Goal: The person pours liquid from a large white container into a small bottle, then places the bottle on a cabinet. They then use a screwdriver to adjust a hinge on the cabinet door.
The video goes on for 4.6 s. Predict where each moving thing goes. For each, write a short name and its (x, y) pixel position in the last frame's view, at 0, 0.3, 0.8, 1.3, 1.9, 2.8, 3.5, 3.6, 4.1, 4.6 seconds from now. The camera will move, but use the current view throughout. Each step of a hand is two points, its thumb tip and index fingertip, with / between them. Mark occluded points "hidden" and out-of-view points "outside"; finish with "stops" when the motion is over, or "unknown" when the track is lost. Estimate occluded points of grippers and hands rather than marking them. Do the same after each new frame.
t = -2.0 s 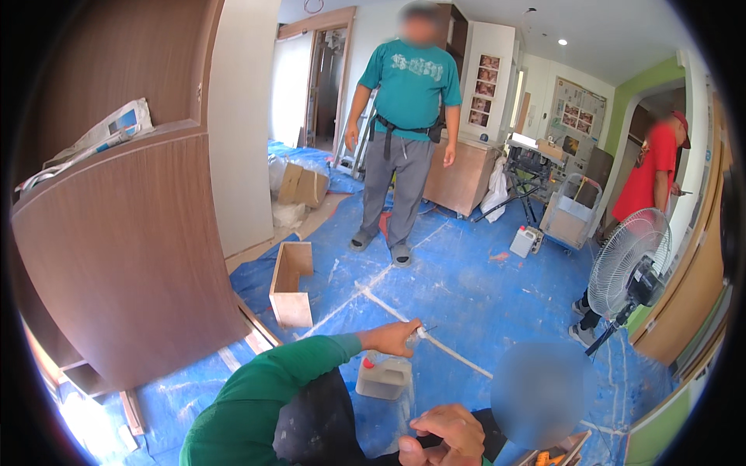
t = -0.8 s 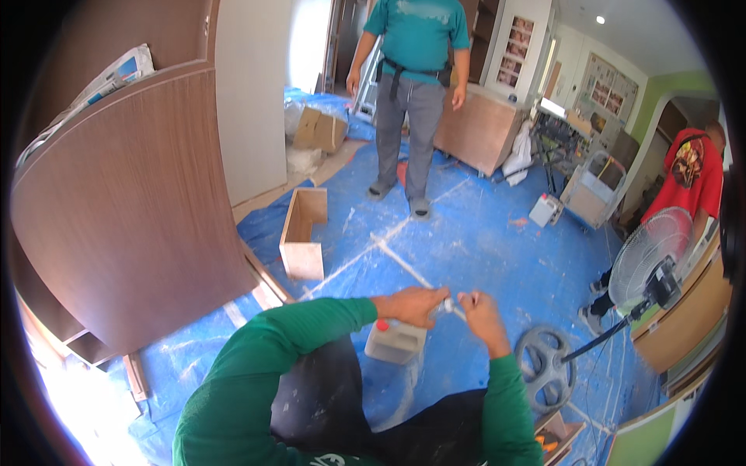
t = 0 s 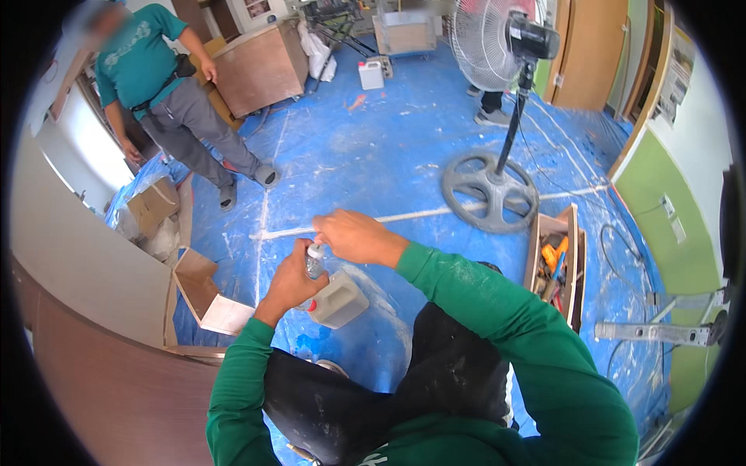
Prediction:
small clear plastic bottle with blue label: (314, 263) (315, 265) (310, 276) (327, 270) (337, 278) (299, 295) (193, 360) (187, 380) (196, 410) (194, 410)
left hand: (327, 275)/(312, 244) (330, 277)/(317, 246) (334, 279)/(320, 249) (323, 276)/(315, 258) (327, 290)/(323, 271) (328, 271)/(313, 247) (236, 321)/(214, 301) (229, 335)/(209, 318) (230, 375)/(210, 357) (231, 387)/(203, 365)
right hand: (319, 238)/(327, 235) (322, 235)/(333, 235) (342, 214)/(348, 211) (354, 181)/(358, 178) (513, 316)/(512, 324) (373, 247)/(368, 196) (228, 341)/(226, 315) (225, 359)/(219, 330) (301, 258)/(302, 238) (281, 360)/(283, 342)

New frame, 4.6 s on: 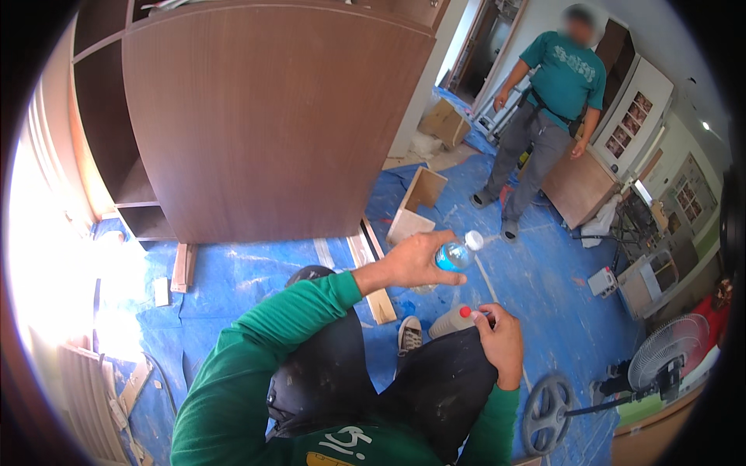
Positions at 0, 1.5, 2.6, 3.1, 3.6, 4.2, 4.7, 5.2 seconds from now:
small clear plastic bottle with blue label: (452, 256) (321, 278) stops
left hand: (459, 282)/(453, 248) (318, 288)/(308, 271) (276, 247)/(265, 228) (298, 263)/(299, 250) (316, 257)/(309, 250) (308, 260)/(308, 251) (311, 248)/(301, 247) (333, 243)/(341, 234)
right hand: (474, 314)/(482, 311) (463, 305)/(471, 305) (433, 241)/(434, 239) (428, 258)/(430, 261) (423, 255)/(424, 258) (426, 253)/(426, 256) (414, 252)/(416, 256) (378, 253)/(384, 254)

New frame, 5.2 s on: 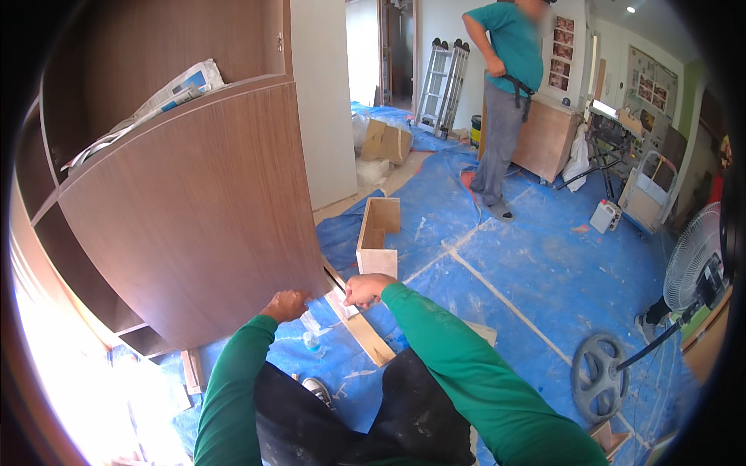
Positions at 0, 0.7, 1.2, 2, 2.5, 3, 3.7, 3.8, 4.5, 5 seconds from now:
small clear plastic bottle with blue label: (312, 344) (312, 344) (312, 344) (312, 344) (312, 344) (312, 344) (312, 344) (312, 344) (261, 335) (215, 324)
chisel with wooden handle: hidden hidden hidden (273, 402) (289, 400) (280, 384) (276, 356) (276, 356) hidden hidden
left hand: (308, 308)/(314, 296) (344, 301)/(360, 282) (360, 315)/(368, 304) (194, 452)/(189, 443) (306, 418)/(291, 406) (284, 419)/(275, 405) (309, 380)/(296, 346) (319, 373)/(310, 341) (285, 361)/(276, 347) (232, 326)/(219, 319)
right hand: (347, 305)/(356, 303) (360, 297)/(365, 295) (360, 319)/(360, 303) (437, 261)/(440, 259) (413, 243)/(416, 238) (482, 408)/(474, 416) (467, 439)/(464, 445) (471, 428)/(468, 434) (441, 383)/(440, 384) (473, 308)/(476, 306)

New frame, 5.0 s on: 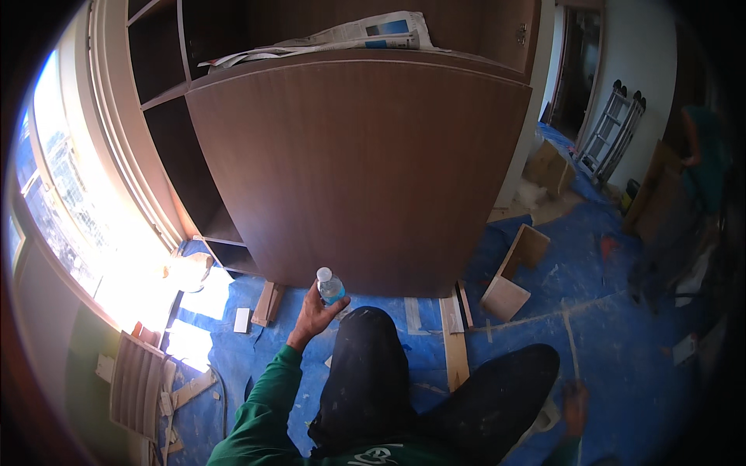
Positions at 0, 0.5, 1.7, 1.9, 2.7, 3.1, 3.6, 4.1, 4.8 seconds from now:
small clear plastic bottle with blue label: (331, 291) (375, 209) (568, 118) (574, 102) (562, 98) (564, 96) (560, 92) (565, 91) (581, 144)
left hand: (348, 299)/(334, 282) (389, 209)/(359, 174) (568, 169)/(531, 142) (520, 238)/(498, 211) (488, 264)/(472, 230) (488, 263)/(471, 230) (488, 261)/(471, 229) (484, 258)/(466, 226) (505, 174)/(509, 136)
right hand: (562, 385)/(564, 383) (521, 326)/(527, 314) (563, 133)/(576, 110) (570, 119)/(580, 95) (565, 117)/(569, 92) (568, 115)/(568, 87) (569, 111)/(568, 82) (572, 109)/(570, 81) (578, 148)/(576, 142)

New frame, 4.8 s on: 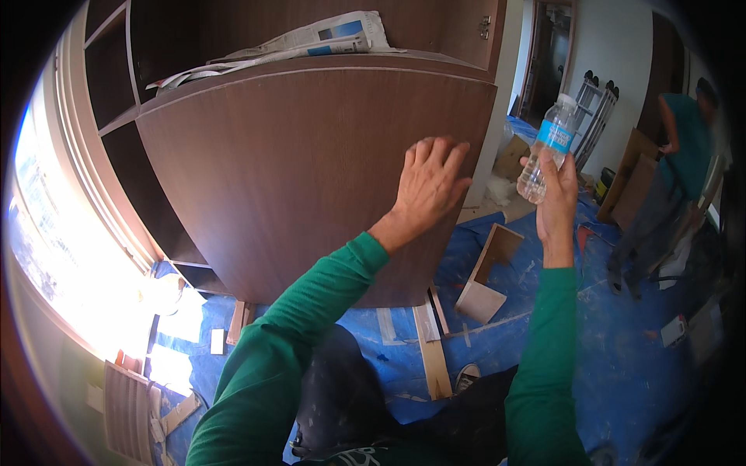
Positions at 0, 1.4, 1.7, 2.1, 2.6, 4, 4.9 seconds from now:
small clear plastic bottle with blue label: (549, 147) (537, 182) (528, 178) (534, 180) (534, 181) (532, 184) (296, 323)
left hand: (464, 183)/(467, 143) (435, 83)/(423, 27) (483, 97)/(482, 43) (417, 73)/(394, 23) (457, 89)/(449, 35) (475, 81)/(474, 39) (314, 329)/(298, 318)
right hand: (546, 152)/(543, 145) (526, 189)/(536, 172) (516, 185)/(527, 169) (525, 186)/(536, 170) (529, 186)/(538, 172) (518, 186)/(529, 175) (372, 327)/(382, 302)

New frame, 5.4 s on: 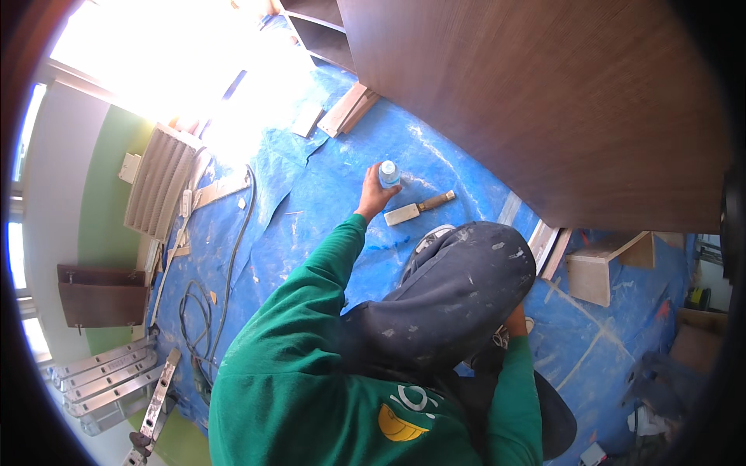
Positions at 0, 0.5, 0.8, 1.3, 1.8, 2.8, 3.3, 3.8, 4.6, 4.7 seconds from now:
small clear plastic bottle with blue label: (388, 176) (403, 183) stops
chisel with wooden handle: (420, 207) (457, 211) (478, 213) (510, 217) (544, 275) hidden hidden hidden hidden hidden
left hand: (397, 185)/(382, 167) (386, 209)/(387, 197) (417, 187)/(418, 176) (451, 173)/(454, 160) (421, 165)/(424, 152) unknown
right hand: (492, 293)/(505, 273) (557, 315)/(575, 293) (558, 329)/(576, 317) (516, 263)/(528, 246) (547, 298)/(549, 290) unknown

